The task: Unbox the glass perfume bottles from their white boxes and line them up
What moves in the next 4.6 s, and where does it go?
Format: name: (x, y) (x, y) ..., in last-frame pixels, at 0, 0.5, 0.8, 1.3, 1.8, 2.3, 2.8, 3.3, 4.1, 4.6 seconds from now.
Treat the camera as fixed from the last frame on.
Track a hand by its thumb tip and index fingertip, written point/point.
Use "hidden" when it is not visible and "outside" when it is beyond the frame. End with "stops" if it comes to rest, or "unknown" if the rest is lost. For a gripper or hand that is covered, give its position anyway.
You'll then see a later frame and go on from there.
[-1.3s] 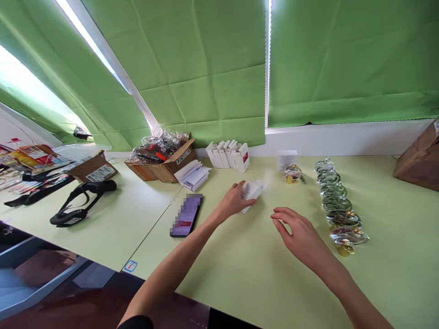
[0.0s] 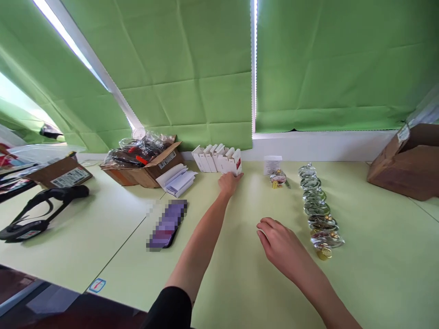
white perfume box: (273, 164) (273, 164) (272, 161) (253, 183) (261, 211) (252, 225) (249, 246) (250, 233) (251, 233) (245, 225)
left hand: (242, 174)/(234, 179) (268, 168)/(268, 154) (269, 164)/(267, 157) (253, 191)/(249, 186) (267, 230)/(262, 203) (262, 242)/(246, 209) (252, 283)/(268, 227) (262, 251)/(254, 218) (257, 255)/(254, 218) (253, 247)/(251, 214)
right hand: (261, 230)/(258, 238) (260, 231)/(258, 241) (263, 229)/(259, 238) (267, 225)/(262, 233) (258, 218)/(257, 204) (253, 230)/(248, 223) (258, 243)/(246, 231) (254, 231)/(245, 219) (261, 236)/(252, 235) (256, 225)/(252, 224)

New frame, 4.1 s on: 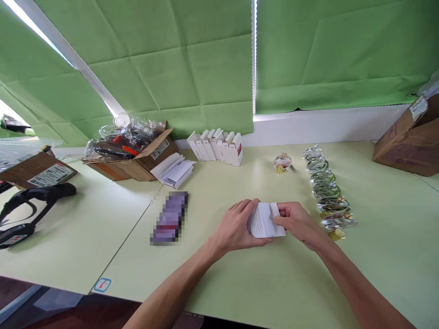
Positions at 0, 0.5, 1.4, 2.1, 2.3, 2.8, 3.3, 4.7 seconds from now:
white perfume box: (261, 220) (255, 213) (252, 211) (254, 216) (256, 222) (253, 216) (258, 221) (256, 219)
folded white cardboard insert: hidden hidden (257, 210) (258, 215) (261, 222) (258, 214) (267, 220) (265, 218)
left hand: (269, 241)/(263, 205) (266, 234)/(259, 201) (263, 239)/(257, 197) (260, 248)/(261, 200) (259, 256)/(266, 205) (259, 248)/(262, 203) (266, 251)/(265, 207) (263, 245)/(262, 208)
right hand: (273, 223)/(263, 222) (267, 212)/(263, 211) (273, 225)/(262, 232) (272, 213)/(262, 208) (270, 210)/(265, 205) (265, 218)/(263, 215) (266, 229)/(265, 231) (257, 226)/(259, 226)

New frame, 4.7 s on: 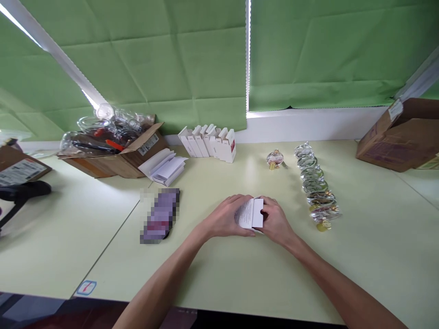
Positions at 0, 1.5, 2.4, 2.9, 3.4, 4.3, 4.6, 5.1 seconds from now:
white perfume box: (249, 214) (246, 218) (247, 216) (241, 213) (231, 209) (221, 214) stops
folded white cardboard insert: (258, 213) (254, 218) (258, 215) (258, 212) (257, 208) (250, 208) (246, 208) (253, 206)
glass perfume bottle: hidden hidden hidden hidden hidden (238, 221) (240, 214) (244, 215)
left hand: (256, 239)/(255, 203) (250, 242)/(255, 205) (252, 240)/(256, 205) (251, 237)/(254, 200) (239, 230)/(244, 199) (243, 233)/(244, 191) (240, 200)/(243, 197) (241, 197)/(240, 196)
right hand: (250, 220)/(252, 221) (252, 226)/(254, 230) (253, 224)/(253, 229) (257, 219)/(260, 226) (262, 217)/(260, 221) (255, 216)/(253, 219) (251, 214)/(249, 217) (253, 212)/(253, 218)

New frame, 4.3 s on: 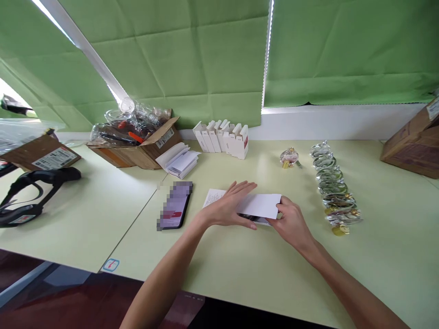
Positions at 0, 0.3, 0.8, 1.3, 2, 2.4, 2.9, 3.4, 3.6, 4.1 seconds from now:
folded white cardboard insert: (261, 206) (257, 205) (265, 203) (268, 204) (267, 193) (259, 183) (261, 183) (249, 178) stops
glass perfume bottle: (250, 218) (252, 210) (257, 211) (256, 211) (252, 195) (240, 182) (248, 179) (294, 161) (293, 160) (290, 163)
small gold spray nozzle: hidden (268, 211) (271, 210) (270, 210) (293, 199) (269, 195) (290, 191) (299, 191) (300, 191) (296, 194)
left hand: (255, 229)/(257, 188) (253, 196)/(256, 194) (254, 193)/(253, 193) (261, 231)/(266, 200) (259, 207)/(256, 182) (248, 191)/(239, 171) (260, 177)/(250, 170) (302, 166)/(298, 160) (298, 168)/(298, 162) (293, 169)/(292, 165)
right hand: (267, 214)/(266, 217) (264, 211)/(262, 214) (266, 210)/(265, 215) (266, 211)/(266, 216) (286, 199)/(288, 208) (263, 205)/(261, 211) (285, 190)/(282, 192) (298, 190)/(293, 193) (299, 191)/(295, 198) (297, 198)/(295, 205)

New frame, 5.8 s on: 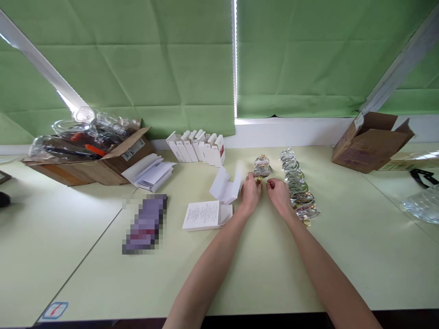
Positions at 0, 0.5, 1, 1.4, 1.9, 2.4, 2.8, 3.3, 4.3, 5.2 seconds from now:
white perfume box: (202, 215) (202, 215) (202, 215) (202, 215) (202, 215) (202, 215) (202, 215) (202, 215) (203, 199) (227, 165)
folded white cardboard insert: (226, 186) (226, 186) (226, 186) (226, 186) (226, 186) (226, 186) (227, 188) (198, 160) (178, 180) (178, 180)
left hand: (259, 185)/(257, 178) (256, 183)/(258, 184) (256, 184)/(258, 185) (256, 184)/(259, 185) (257, 183)/(260, 185) (268, 168)/(268, 173) (219, 194)/(215, 196) (183, 169)/(184, 174) (209, 214)/(202, 189) (232, 172)/(227, 172)
right hand: (269, 184)/(266, 182) (266, 181)/(262, 181) (265, 182)/(263, 182) (267, 182)/(264, 180) (268, 181)/(265, 178) (261, 176)/(258, 175) (247, 200)/(230, 191) (240, 199)/(230, 188) (239, 201)/(232, 203) (240, 206)/(238, 213)

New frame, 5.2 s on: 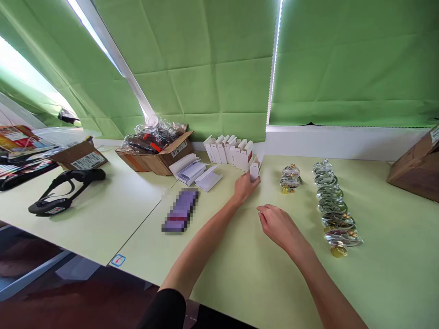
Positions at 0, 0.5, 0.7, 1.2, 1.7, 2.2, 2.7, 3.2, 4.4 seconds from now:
white perfume box: (254, 170) (248, 161) stops
left hand: (258, 178)/(253, 177) (256, 172)/(249, 173) (257, 174)/(248, 173) (252, 205)/(247, 209) stops
right hand: (263, 213)/(260, 220) (262, 214)/(259, 221) (262, 214)/(260, 221) (256, 219)/(260, 231) (262, 228)/(266, 236) stops

